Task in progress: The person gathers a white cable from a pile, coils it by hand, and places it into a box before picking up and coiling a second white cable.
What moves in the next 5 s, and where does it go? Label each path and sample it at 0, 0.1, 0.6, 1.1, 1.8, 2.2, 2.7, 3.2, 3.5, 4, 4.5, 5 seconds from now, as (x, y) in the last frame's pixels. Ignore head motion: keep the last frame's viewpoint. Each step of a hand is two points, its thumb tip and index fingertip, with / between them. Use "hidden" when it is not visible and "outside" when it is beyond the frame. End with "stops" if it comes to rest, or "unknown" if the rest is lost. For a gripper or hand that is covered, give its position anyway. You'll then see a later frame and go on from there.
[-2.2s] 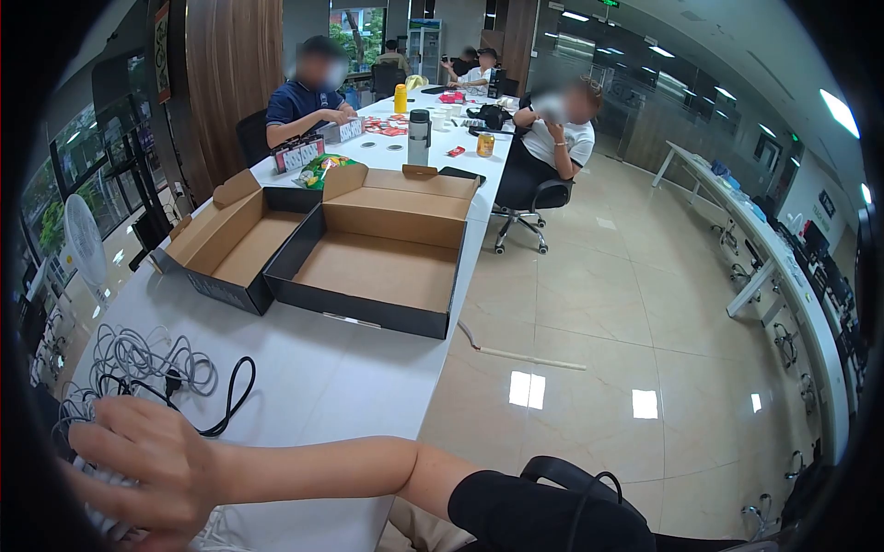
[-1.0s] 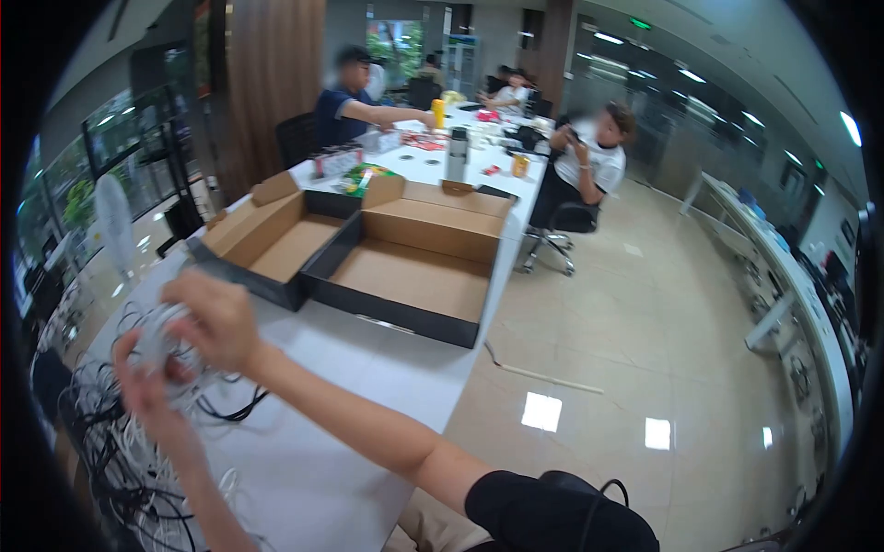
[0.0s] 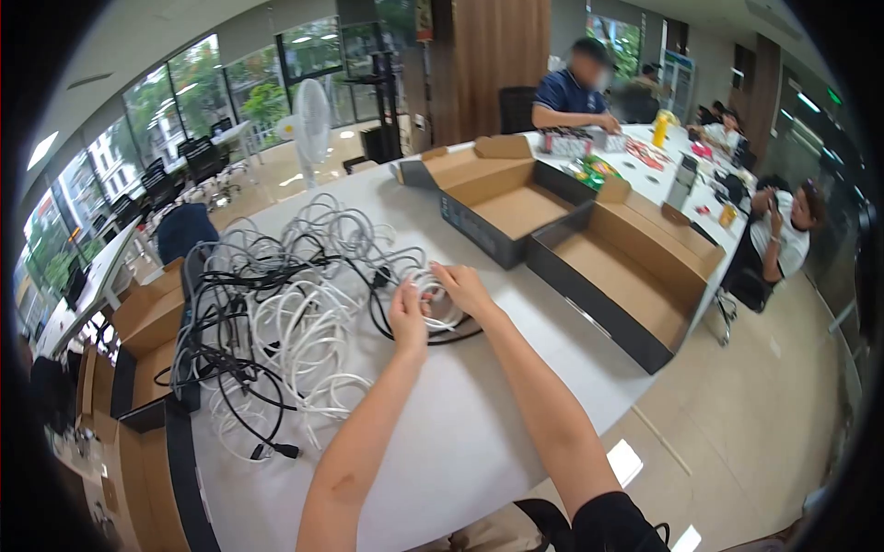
white network cable: (437, 301) (434, 301) (450, 281) (383, 249) (335, 304) (357, 350) (275, 437) (311, 356) (466, 224) (598, 250) (582, 257) (583, 260)
left hand: (410, 286)/(417, 279) (410, 285)/(416, 282) (419, 262)/(433, 252) (339, 220)/(333, 189) (259, 307)/(210, 261) (193, 427)/(258, 264) (180, 333)/(272, 381) (265, 280)/(314, 317) (400, 248)/(432, 219) (515, 353)/(519, 330) (512, 352)/(516, 335) (513, 353)/(515, 341)
right hand: (433, 268)/(436, 281) (435, 269)/(430, 279) (458, 235)/(451, 225) (427, 213)/(411, 196) (328, 338)/(349, 248) (353, 362)/(396, 269) (291, 534)/(258, 481) (318, 425)/(309, 334) (539, 167)/(503, 165) (612, 218)/(609, 235) (584, 225)/(601, 215) (583, 247)/(607, 221)

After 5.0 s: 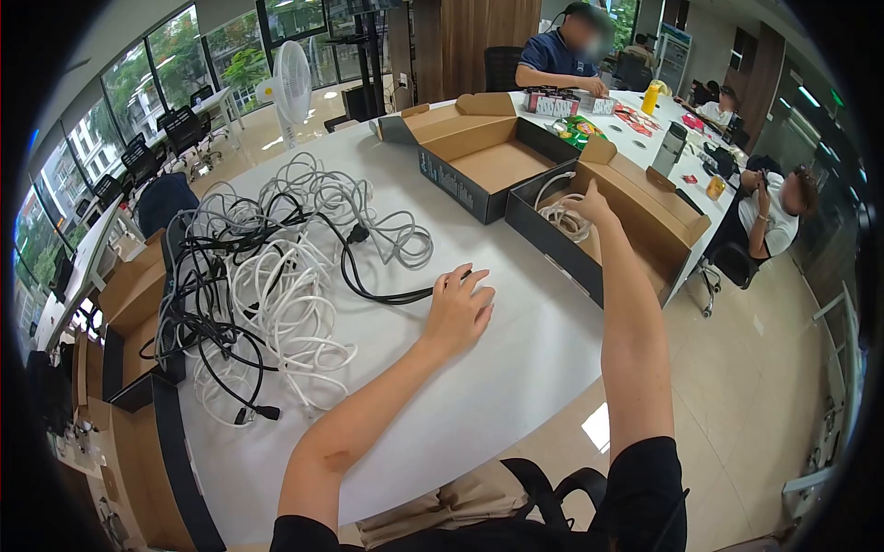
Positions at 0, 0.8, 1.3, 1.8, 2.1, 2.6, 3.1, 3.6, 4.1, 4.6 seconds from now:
white network cable: (564, 218) (586, 187) (433, 242) (309, 268) (305, 275) (179, 245) (283, 256) (236, 249) (177, 255) (163, 239)
left hand: (489, 308)/(491, 296) (490, 304)/(491, 286) (426, 283)/(393, 192) (238, 243)/(300, 254) (246, 248)/(297, 290) (135, 242)/(165, 250) (174, 245)/(192, 283) (147, 246)/(167, 275) (100, 266)/(115, 286) (165, 236)/(188, 245)
right hand: (563, 204)/(590, 180) (598, 177)/(592, 164) (449, 210)/(408, 161) (310, 239)/(263, 182) (310, 243)/(263, 166) (263, 296)/(242, 239) (265, 281)/(268, 233) (331, 172)/(318, 176) (288, 238)/(290, 240) (274, 338)/(278, 322)

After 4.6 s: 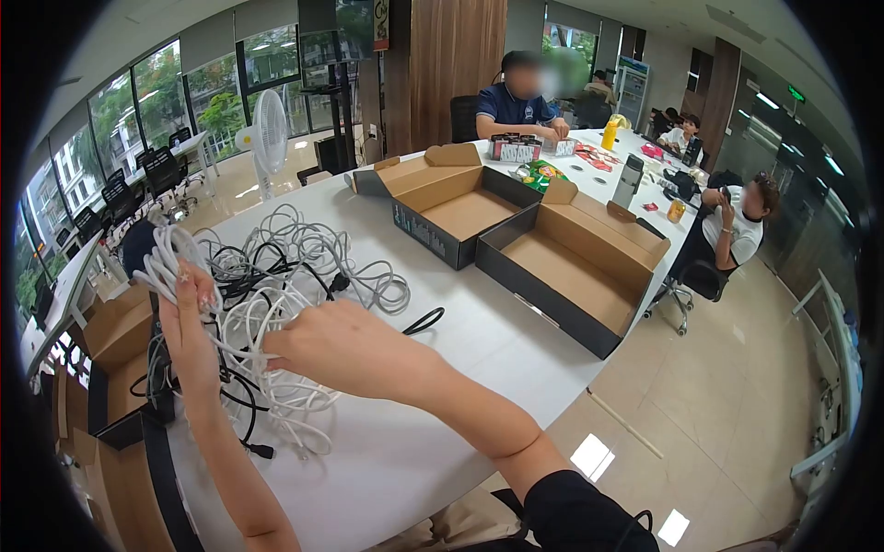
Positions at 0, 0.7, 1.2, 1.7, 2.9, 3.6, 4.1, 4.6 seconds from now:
white network cable: (180, 273) (229, 263) (328, 293) (350, 322) (314, 334) (304, 338) (270, 338) (293, 312)
left hand: (180, 271)/(200, 282) (168, 279)/(185, 286) (326, 321)/(343, 318) (378, 384)/(373, 370) (310, 388)/(313, 377) (245, 370)/(283, 382) (178, 335)/(219, 381) (239, 282)/(261, 281)
right hand: (282, 368)/(285, 354) (390, 361)/(385, 348) (370, 355)/(363, 339) (386, 283)/(387, 258) (389, 304)/(379, 296) (366, 314)/(359, 301) (314, 330)/(271, 267) (319, 291)/(307, 273)

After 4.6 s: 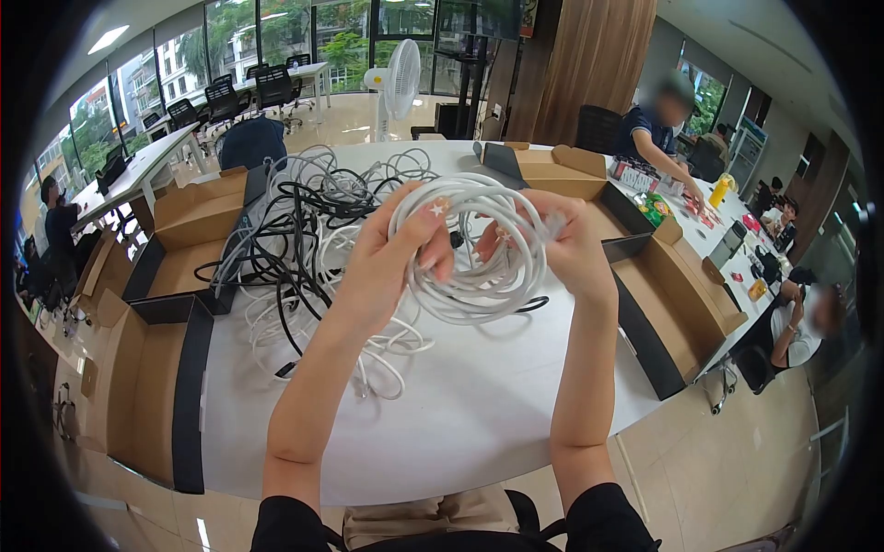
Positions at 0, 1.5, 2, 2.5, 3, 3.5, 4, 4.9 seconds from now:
white network cable: (470, 248) (436, 225) (424, 218) (479, 230) (458, 261) (460, 266) (485, 267) (466, 278)
left hand: (432, 197)/(447, 205) (409, 196)/(399, 164) (390, 204)/(379, 168) (469, 250)/(470, 221) (404, 213)/(455, 254) (406, 208)/(460, 273) (430, 211)/(472, 264) (410, 210)/(414, 193)
right hand: (502, 238)/(490, 216) (451, 217)/(462, 163) (501, 203)/(455, 153) (511, 198)/(541, 142) (488, 214)/(468, 183) (459, 241)/(480, 201) (484, 232)/(499, 206) (480, 240)/(509, 180)

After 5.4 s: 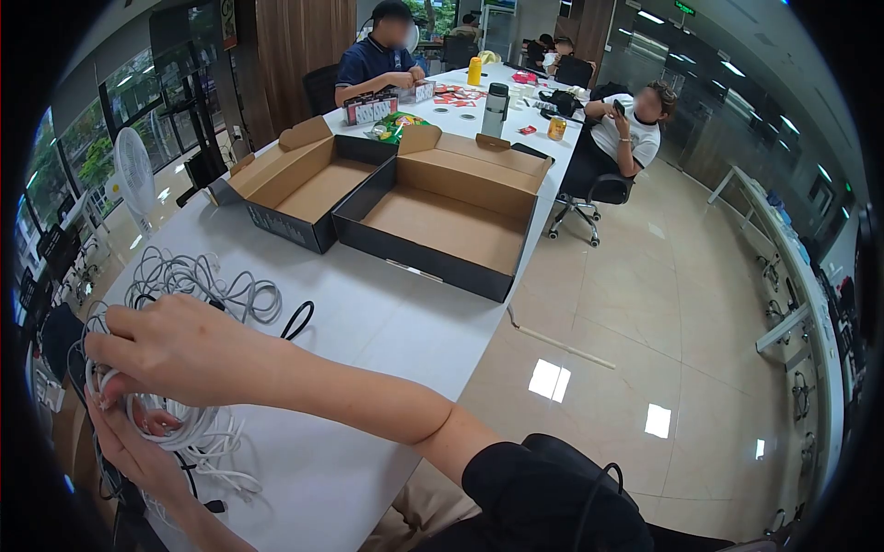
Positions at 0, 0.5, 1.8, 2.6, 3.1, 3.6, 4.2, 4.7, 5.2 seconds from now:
white network cable: (155, 397) (183, 390) (394, 215) (384, 218) (386, 227) (386, 226) (383, 218) (387, 226) (385, 217)
left hand: (99, 396)/(90, 368) (126, 381)/(131, 350) (362, 386)/(353, 352) stops
right hand: (127, 401)/(112, 344) (166, 381)/(140, 314) (391, 196)/(402, 194) (377, 228)/(363, 198) (378, 239)/(368, 213) (374, 238)/(375, 205) (379, 234)/(372, 196) (390, 237)/(372, 211) (378, 224)/(384, 198)

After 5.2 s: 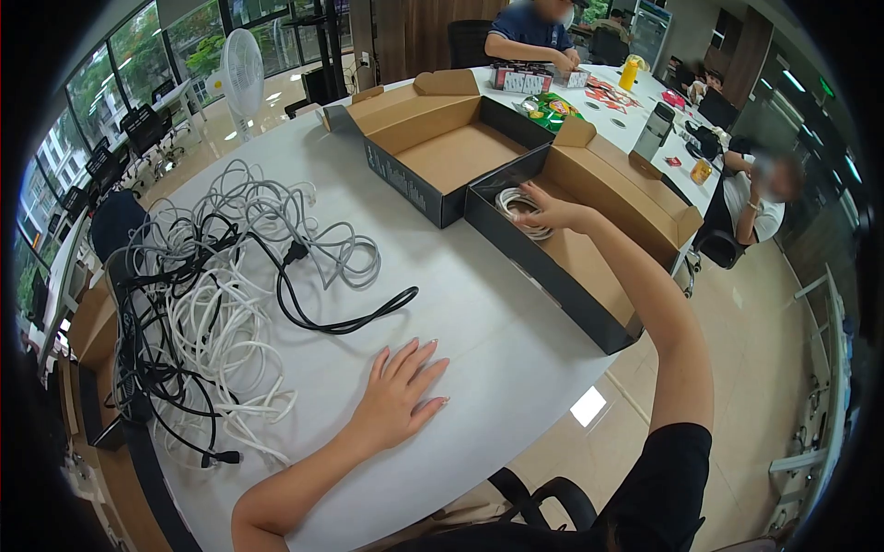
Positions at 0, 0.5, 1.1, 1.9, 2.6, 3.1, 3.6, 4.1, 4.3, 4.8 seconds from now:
white network cable: (228, 348) (228, 348) (228, 348) (228, 348) (228, 348) (228, 348) (228, 348) (228, 348) (228, 348) (258, 342)
left hand: (442, 403)/(445, 366) (441, 403)/(443, 365) (445, 406)/(449, 368) (448, 407)/(454, 371) (366, 474)/(362, 443) unknown
right hand: (516, 220)/(526, 189) (518, 218)/(517, 192) (504, 218)/(525, 182) (552, 288)/(553, 242) (509, 397)/(524, 355) (318, 372)/(294, 325) (350, 312)/(341, 303) (315, 316)/(300, 298) (209, 414)/(196, 394) (231, 345)/(218, 337)

